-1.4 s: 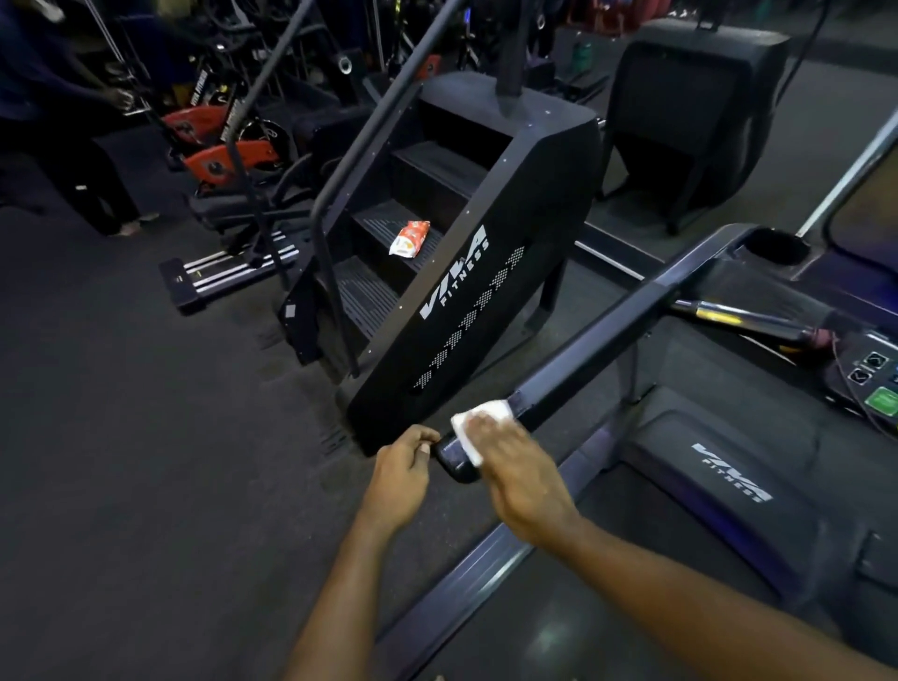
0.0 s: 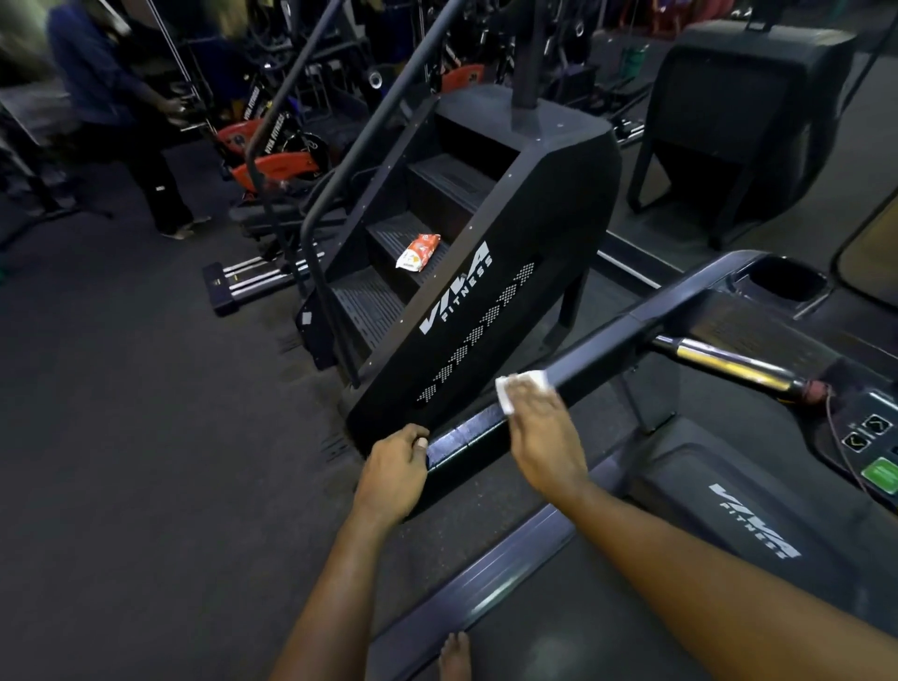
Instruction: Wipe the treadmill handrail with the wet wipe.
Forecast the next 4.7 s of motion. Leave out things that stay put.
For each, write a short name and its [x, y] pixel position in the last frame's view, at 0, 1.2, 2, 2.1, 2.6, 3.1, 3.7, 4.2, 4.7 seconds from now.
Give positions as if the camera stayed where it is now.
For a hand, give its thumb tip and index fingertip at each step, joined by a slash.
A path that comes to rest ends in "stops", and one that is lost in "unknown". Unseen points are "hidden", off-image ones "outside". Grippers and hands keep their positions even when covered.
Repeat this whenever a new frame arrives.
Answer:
white wet wipe: [521, 388] [564, 357] [615, 322] [628, 318] [617, 331] [622, 337] [623, 364] [634, 344] [608, 365]
left hand: [418, 437]/[427, 430] [516, 368]/[521, 385] [520, 368]/[506, 387] [517, 370]/[507, 389] [515, 370]/[527, 375] [520, 373]/[534, 368] [521, 369]/[537, 362] [516, 373]/[531, 371] [505, 378]/[518, 375]
right hand: [513, 410]/[509, 380] [560, 380]/[551, 350] [604, 336]/[602, 318] [609, 329]/[613, 314] [598, 340]/[607, 324] [603, 355]/[623, 334] [602, 363]/[605, 360] [620, 349]/[630, 337] [593, 370]/[603, 358]

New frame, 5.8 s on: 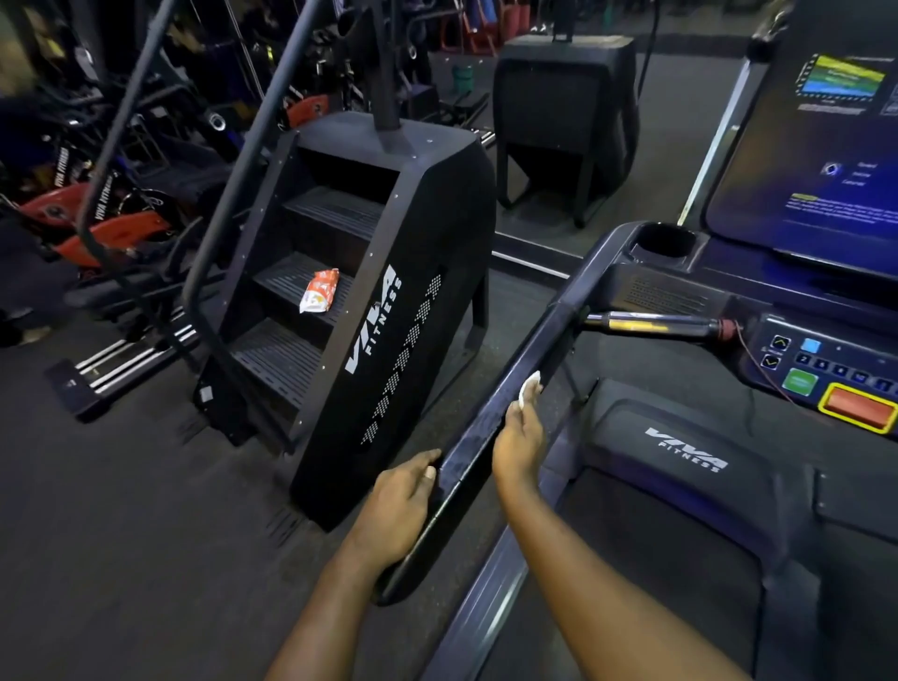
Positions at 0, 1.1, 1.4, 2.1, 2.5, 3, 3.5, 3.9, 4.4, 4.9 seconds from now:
white wet wipe: [529, 388] [511, 442] [507, 434] [434, 544] [424, 526] [392, 550] [426, 568] [371, 520] [303, 512] [374, 527]
left hand: [429, 464]/[438, 444] [398, 489]/[418, 480] [395, 495]/[417, 479] [376, 513]/[402, 500] [363, 524]/[389, 515] [344, 535]/[368, 544] [344, 541]/[367, 550] [329, 513]/[347, 489] [306, 511]/[290, 522] [372, 542]/[391, 519]
right hand: [515, 407]/[532, 379] [497, 456]/[483, 444] [499, 439]/[489, 423] [419, 563]/[444, 525] [405, 552]/[427, 510] [379, 585]/[402, 536] [420, 570]/[394, 568] [402, 497]/[379, 505] [424, 506]/[416, 498] [459, 539]/[447, 532]

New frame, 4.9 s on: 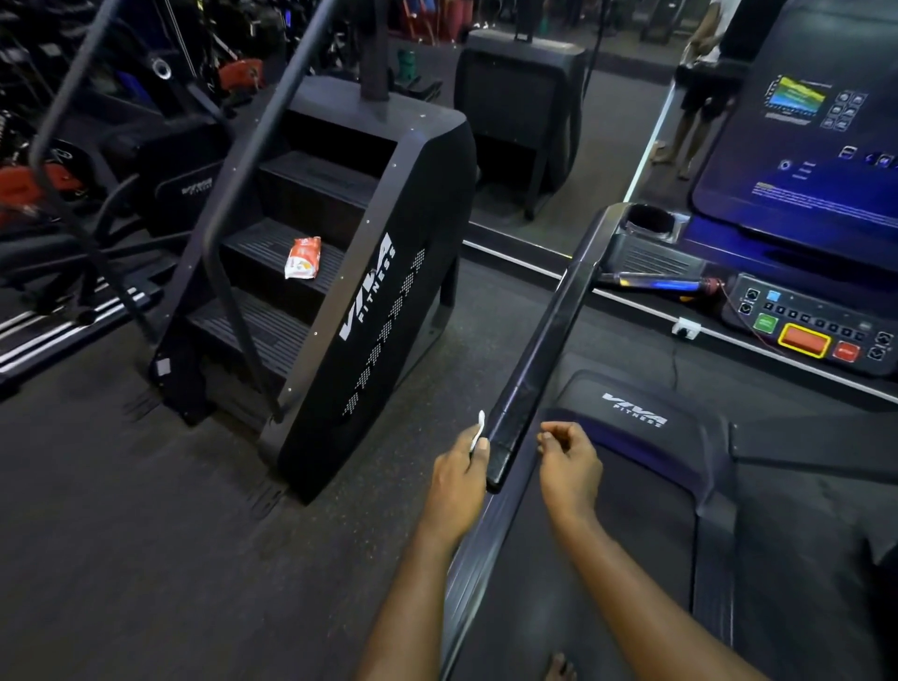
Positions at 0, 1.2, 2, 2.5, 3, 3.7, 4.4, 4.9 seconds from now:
white wet wipe: [477, 431] [493, 408] [498, 380] [503, 363] [512, 351] [512, 353] [509, 350] [517, 346]
left hand: [482, 440]/[487, 426] [485, 406]/[505, 408] [498, 381]/[514, 391] [506, 365]/[526, 380] [511, 346]/[522, 352] [514, 364]/[522, 353] [502, 368]/[518, 364] [538, 329]/[525, 348]
right hand: [547, 438]/[539, 431] [545, 375]/[545, 376] [542, 377]/[543, 379] [546, 380]/[538, 382] [540, 369]/[538, 381] [539, 368]/[547, 378] [542, 368]/[544, 378] [555, 376]/[560, 373]

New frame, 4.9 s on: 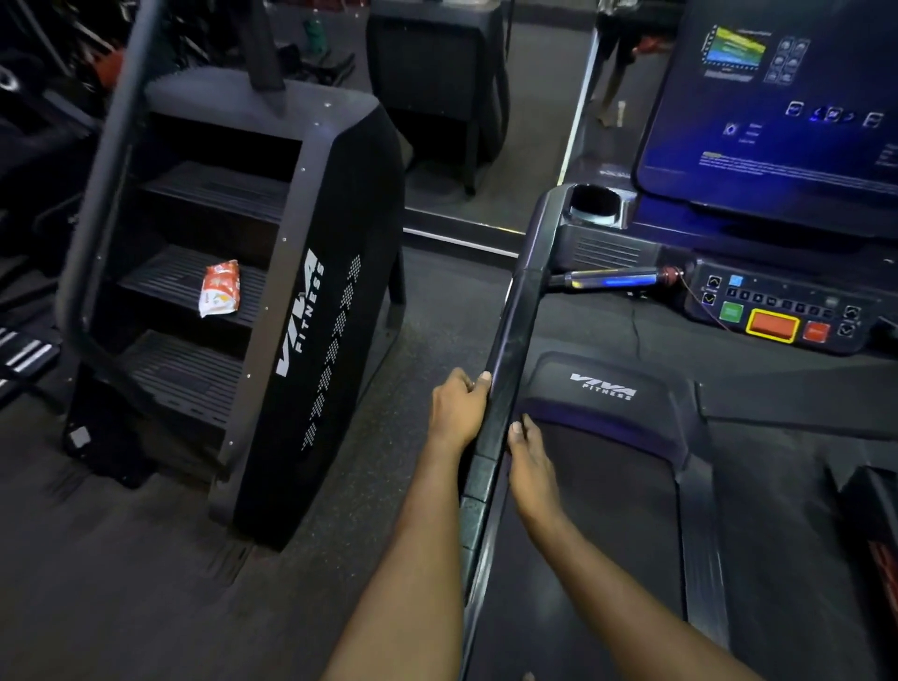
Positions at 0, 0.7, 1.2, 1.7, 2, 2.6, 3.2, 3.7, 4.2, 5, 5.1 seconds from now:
white wet wipe: [465, 399] [477, 383] [468, 404] [476, 390] [488, 349] [492, 347] [476, 388] [475, 396] [466, 424] [501, 323] [503, 323]
left hand: [487, 372]/[475, 397] [465, 395]/[477, 383] [445, 419]/[471, 389] [475, 404]/[481, 384] [495, 355]/[492, 350] [498, 354]/[493, 335] [474, 391]/[485, 385] [472, 394]/[490, 399] [460, 431]/[472, 417] [500, 329]/[501, 322] [501, 327]/[502, 317]
right hand: [515, 426]/[521, 414] [525, 365]/[522, 368] [519, 364]/[513, 369] [513, 358]/[508, 374] [515, 361]/[508, 376] [518, 365]/[511, 373] [519, 365]/[510, 375] [519, 362]/[509, 379] [518, 364]/[507, 385] [517, 357]/[524, 353] [521, 348]/[533, 340]

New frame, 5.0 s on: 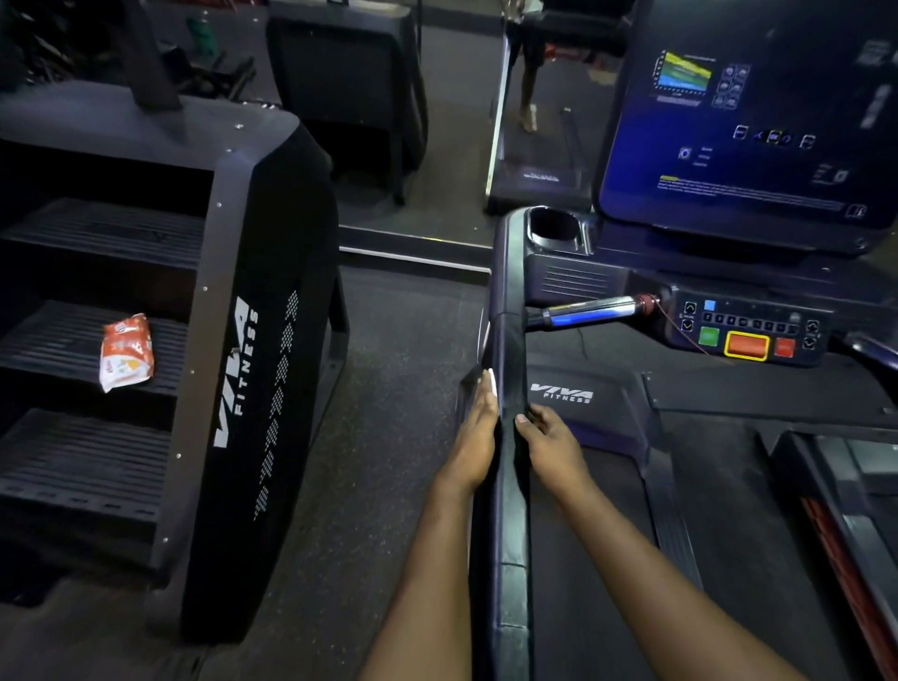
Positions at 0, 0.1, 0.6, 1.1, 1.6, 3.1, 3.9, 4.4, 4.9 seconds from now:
white wet wipe: [492, 383] [493, 381] [497, 350] [487, 347] [498, 322] [512, 369] [526, 368] [547, 398] [521, 378]
left hand: [496, 394]/[489, 378] [495, 390]/[489, 372] [501, 363]/[493, 346] [501, 349]/[496, 352] [504, 333]/[493, 317] [483, 370]/[499, 343] [512, 361]/[505, 361] [511, 361]/[498, 355] [503, 361]/[498, 363]
right hand: [514, 418]/[517, 408] [517, 406]/[524, 392] [520, 396]/[520, 375] [518, 396]/[519, 376] [515, 395]/[517, 374] [537, 384]/[527, 350] [540, 388]/[532, 376] [544, 391]/[559, 395] [522, 380]/[522, 370]

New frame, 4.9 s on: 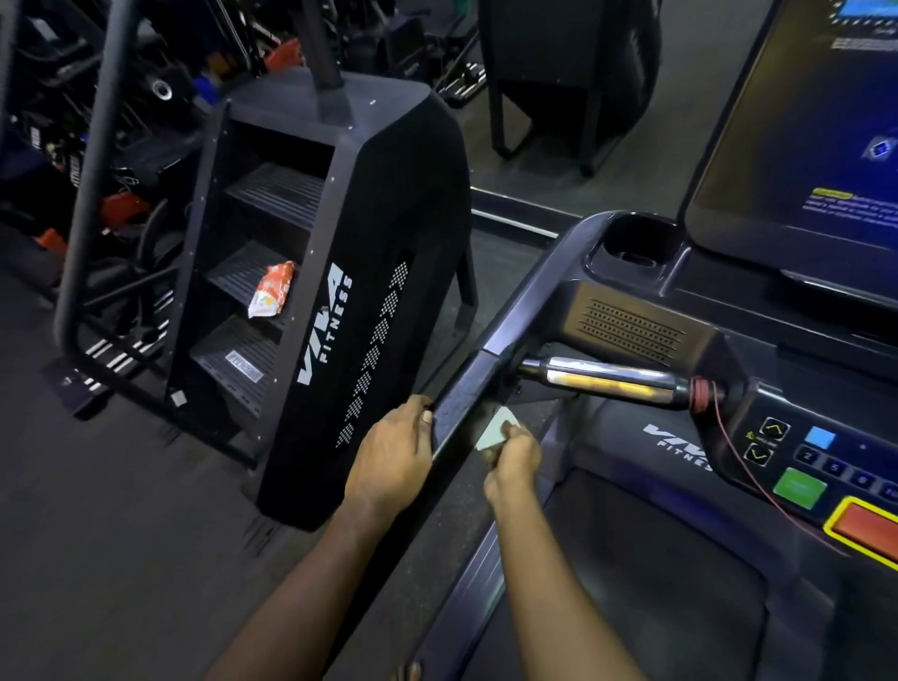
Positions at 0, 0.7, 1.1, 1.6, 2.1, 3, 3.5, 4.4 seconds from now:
white wet wipe: [497, 430] [476, 461] [470, 476] [447, 495] [420, 545] [379, 609] outside outside
left hand: [425, 410]/[431, 409] [422, 413]/[424, 420] [391, 461]/[400, 446] [379, 488]/[384, 458] [361, 505]/[370, 473] [288, 610]/[309, 550] [278, 620]/[305, 567] outside
right hand: [502, 431]/[498, 421] [494, 447]/[478, 444] [486, 464]/[471, 460] [459, 481]/[434, 479] [437, 521]/[410, 519] [387, 595]/[365, 587] [329, 665]/[307, 659] outside

